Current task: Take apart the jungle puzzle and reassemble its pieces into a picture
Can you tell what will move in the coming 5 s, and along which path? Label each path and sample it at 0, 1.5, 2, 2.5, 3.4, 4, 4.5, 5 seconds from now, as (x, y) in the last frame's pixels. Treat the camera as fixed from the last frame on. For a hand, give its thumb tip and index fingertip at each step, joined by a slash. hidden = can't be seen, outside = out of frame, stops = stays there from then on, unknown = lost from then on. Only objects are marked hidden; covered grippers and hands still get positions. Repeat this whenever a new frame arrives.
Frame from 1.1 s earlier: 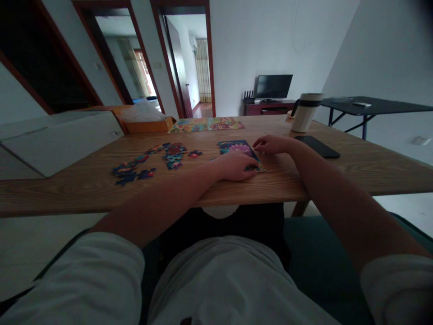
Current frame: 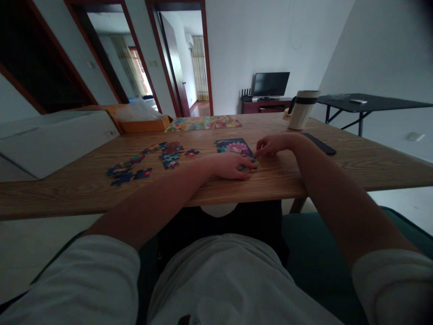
left hand: (250, 177)/(258, 169) (209, 167)/(212, 159) (210, 169)/(214, 159) (211, 167)/(219, 158) (187, 153)/(190, 146) (175, 157)/(173, 151) (177, 158)/(177, 154) (179, 153)/(180, 149)
right hand: (252, 158)/(258, 157) (253, 149)/(256, 149) (249, 151)/(252, 152) (249, 150)/(256, 154) (251, 151)/(253, 151) stops

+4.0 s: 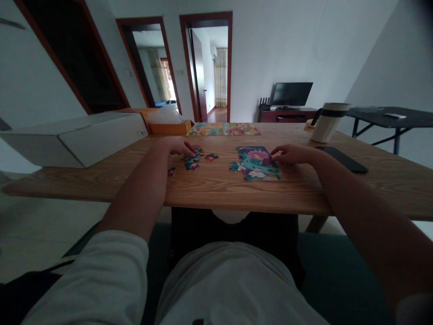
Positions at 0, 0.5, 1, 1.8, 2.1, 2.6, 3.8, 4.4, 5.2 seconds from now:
reddish puzzle piece: hidden (194, 150) (195, 149) (208, 148) (201, 141) (176, 133) (179, 160) stops
orange and teal puzzle piece: hidden hidden hidden hidden hidden (176, 150) (176, 150) (208, 142) (225, 165)
left hand: (195, 158)/(193, 153) (197, 159)/(197, 156) (199, 155)/(200, 151) (204, 146)/(205, 146) (198, 137)/(198, 134) (173, 129)/(174, 129) (181, 155)/(181, 147) (209, 147)/(209, 135) (223, 172)/(228, 162)
right hand: (269, 160)/(270, 157) (269, 161)/(270, 159) (267, 161)/(270, 160) (268, 161)/(270, 159) (267, 161)/(269, 159) (268, 161)/(270, 160) (269, 161)/(271, 160) (257, 155)/(257, 152) (244, 173)/(244, 165)

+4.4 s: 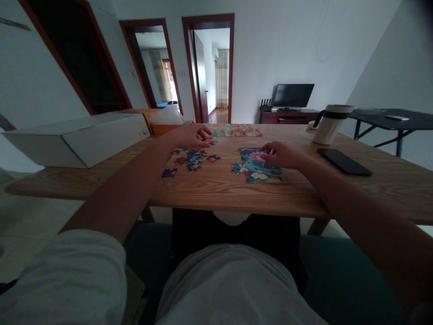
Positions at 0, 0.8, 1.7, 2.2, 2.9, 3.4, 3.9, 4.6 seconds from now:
orange and teal puzzle piece: (210, 143) (227, 167) (235, 167) stops
left hand: (210, 148)/(211, 136) (224, 173)/(229, 163) (235, 171)/(240, 169) (236, 172)/(242, 173) (200, 145)/(200, 141) (194, 152)/(197, 149) (205, 156)/(205, 148) (214, 158)/(215, 148)
right hand: (259, 156)/(259, 153) (245, 175)/(246, 166) (246, 174)/(246, 165) (245, 174)/(245, 165) (247, 172)/(247, 164) (250, 172)/(250, 163) (254, 172)/(253, 163) (254, 173)/(253, 163)

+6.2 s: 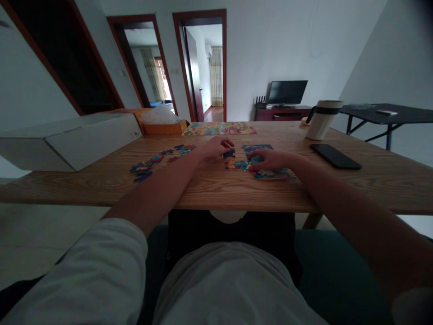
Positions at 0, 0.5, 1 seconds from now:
dark blue puzzle piece: (229, 153) (179, 136) (164, 143)
left hand: (230, 150)/(232, 147) (182, 132)/(181, 127) (168, 141)/(167, 138)

